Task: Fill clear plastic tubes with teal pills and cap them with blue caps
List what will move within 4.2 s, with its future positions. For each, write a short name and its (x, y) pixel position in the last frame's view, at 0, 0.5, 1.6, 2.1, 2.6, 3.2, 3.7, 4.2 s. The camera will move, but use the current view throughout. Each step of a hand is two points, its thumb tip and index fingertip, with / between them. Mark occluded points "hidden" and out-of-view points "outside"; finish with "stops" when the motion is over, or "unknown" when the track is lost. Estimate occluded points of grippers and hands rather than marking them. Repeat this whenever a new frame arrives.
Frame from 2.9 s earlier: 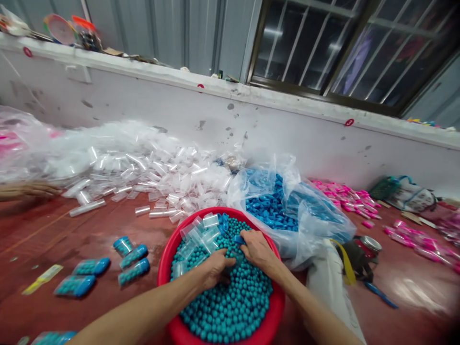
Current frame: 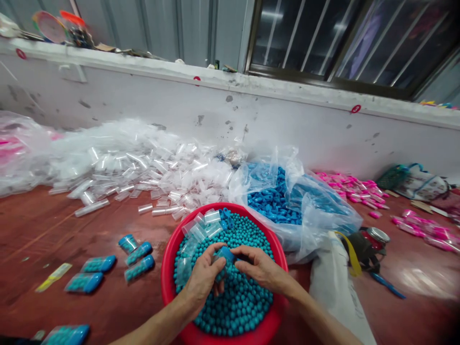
clear plastic tube: (221, 264) (218, 291) (208, 267) (117, 258) stops
blue cap: (226, 254) (229, 285) (212, 258) (118, 264) stops
clear plastic tube: hidden hidden hidden (201, 275) hidden hidden (231, 256) (221, 258)
blue cap: hidden hidden hidden hidden hidden (243, 222) (241, 237) hidden
left hand: (229, 256)/(225, 246) (229, 284)/(234, 271) (213, 261)/(215, 254) (177, 254)/(183, 241) (223, 271)/(230, 269) (249, 258)/(246, 257) (238, 249)/(234, 255) (230, 256)/(227, 248)
right hand: (236, 264)/(229, 263) (238, 284)/(236, 270) (212, 294)/(218, 250) (219, 273)/(214, 252) (233, 232)/(229, 235) (243, 232)/(242, 216) (249, 244)/(243, 243) (241, 242)/(238, 243)

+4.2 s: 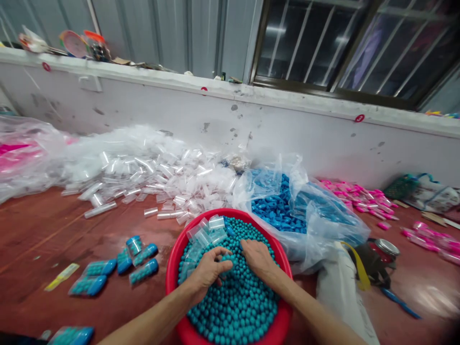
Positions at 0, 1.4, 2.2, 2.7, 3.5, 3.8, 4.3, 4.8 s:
clear plastic tube: (225, 265) (226, 266) (221, 266) (222, 262) hidden hidden (115, 216) (115, 216)
blue cap: hidden (228, 255) (224, 256) (223, 252) hidden hidden (111, 216) (111, 216)
clear plastic tube: hidden hidden hidden hidden hidden (204, 281) (217, 272) (217, 263)
left hand: (234, 262)/(231, 255) (231, 261)/(229, 245) (228, 259)/(227, 252) (226, 259)/(225, 242) unknown
right hand: (245, 249)/(242, 250) (236, 252)/(234, 257) (235, 268)/(229, 262) (219, 296)/(224, 245) (213, 282)/(214, 249) (205, 299)/(200, 266) (218, 262)/(209, 271) (230, 233)/(226, 222)

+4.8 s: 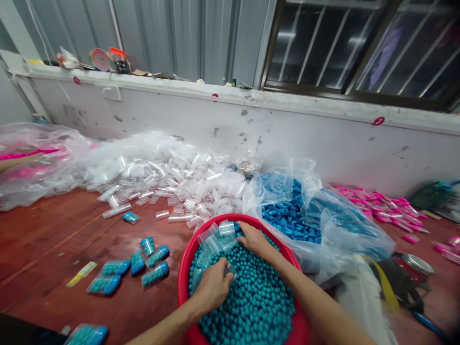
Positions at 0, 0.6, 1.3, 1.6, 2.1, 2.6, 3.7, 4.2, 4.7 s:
clear plastic tube: (229, 269) (232, 270) (236, 271) (237, 273) (236, 274) (238, 274) (243, 277) (239, 280) (240, 284)
blue cap: (238, 230) (239, 240) (241, 256) (240, 262) (236, 263) (239, 264) (246, 267) (241, 269) (244, 274)
left hand: (230, 273)/(231, 275) (246, 262)/(246, 261) (244, 262)/(240, 262) (246, 269)/(243, 265) (241, 271)/(240, 256) (248, 271)/(245, 265) (250, 281)/(251, 255) (246, 282)/(243, 257) (245, 287)/(247, 268)
right hand: (241, 239)/(237, 228) (258, 257)/(249, 248) (250, 261)/(237, 264) (249, 264)/(237, 268) (230, 306)/(236, 268) (234, 296)/(240, 275) (252, 272)/(245, 277) (249, 273)/(243, 279) (251, 279)/(247, 293)

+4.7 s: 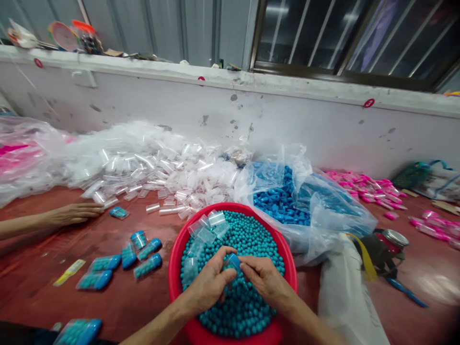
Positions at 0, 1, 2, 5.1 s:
clear plastic tube: (229, 270) (226, 261) hidden hidden
blue cap: (233, 261) (227, 252) hidden hidden
clear plastic tube: hidden hidden (195, 252) (223, 260)
left hand: (234, 272)/(237, 254) (233, 259)/(234, 243) (140, 246)/(141, 234) (226, 263)/(222, 269)
right hand: (240, 264)/(237, 277) (220, 300)/(228, 242) (193, 289)/(188, 262) (239, 210)/(238, 207)

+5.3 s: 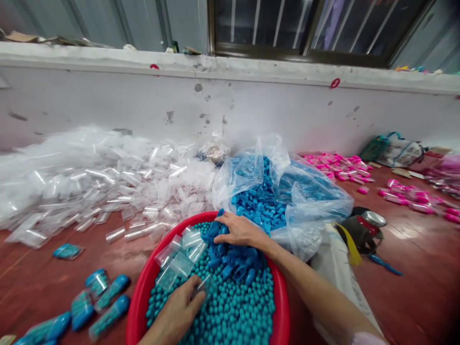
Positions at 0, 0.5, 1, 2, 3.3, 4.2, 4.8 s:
clear plastic tube: (206, 287) (206, 281) hidden hidden (208, 299) (211, 301) (208, 305)
blue cap: hidden hidden hidden (237, 273) (215, 282) (212, 289) (209, 294)
left hand: (207, 292)/(202, 300) (206, 287)/(205, 294) (229, 277)/(225, 281) (228, 285)/(221, 298) (209, 306)/(215, 293) (207, 304)/(209, 277) (204, 309)/(208, 288)
right hand: (214, 242)/(212, 223) (233, 267)/(234, 266) (225, 264)/(228, 267) (243, 275)/(243, 273) (219, 299)/(209, 292) (216, 306)/(207, 312) (217, 300)/(211, 276)

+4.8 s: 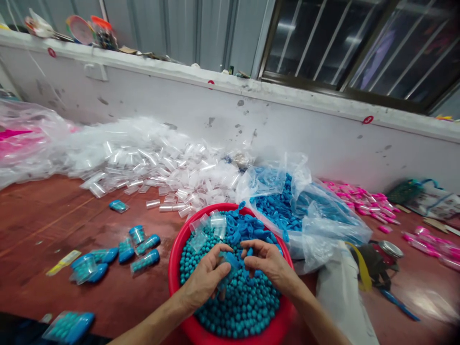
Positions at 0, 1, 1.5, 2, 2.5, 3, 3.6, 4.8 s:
clear plastic tube: (227, 270) (209, 268) (91, 274) (86, 297) stops
blue cap: (231, 261) (212, 260) (87, 284) (103, 290) stops
clear plastic tube: hidden hidden (217, 256) (229, 260) hidden hidden (220, 272) (224, 274)
left hand: (232, 263)/(232, 254) (213, 262)/(216, 255) (183, 260)/(192, 249) (224, 262)/(227, 252) (215, 288)/(214, 290) (243, 268)/(240, 267) (226, 272)/(224, 274) (230, 266)/(226, 267)
right hand: (243, 260)/(238, 245) (211, 308)/(217, 255) (221, 260)/(216, 252) (222, 268)/(223, 279) (243, 264)/(234, 261) (246, 245)/(238, 244) (256, 265)/(248, 258) (245, 262)/(242, 266)

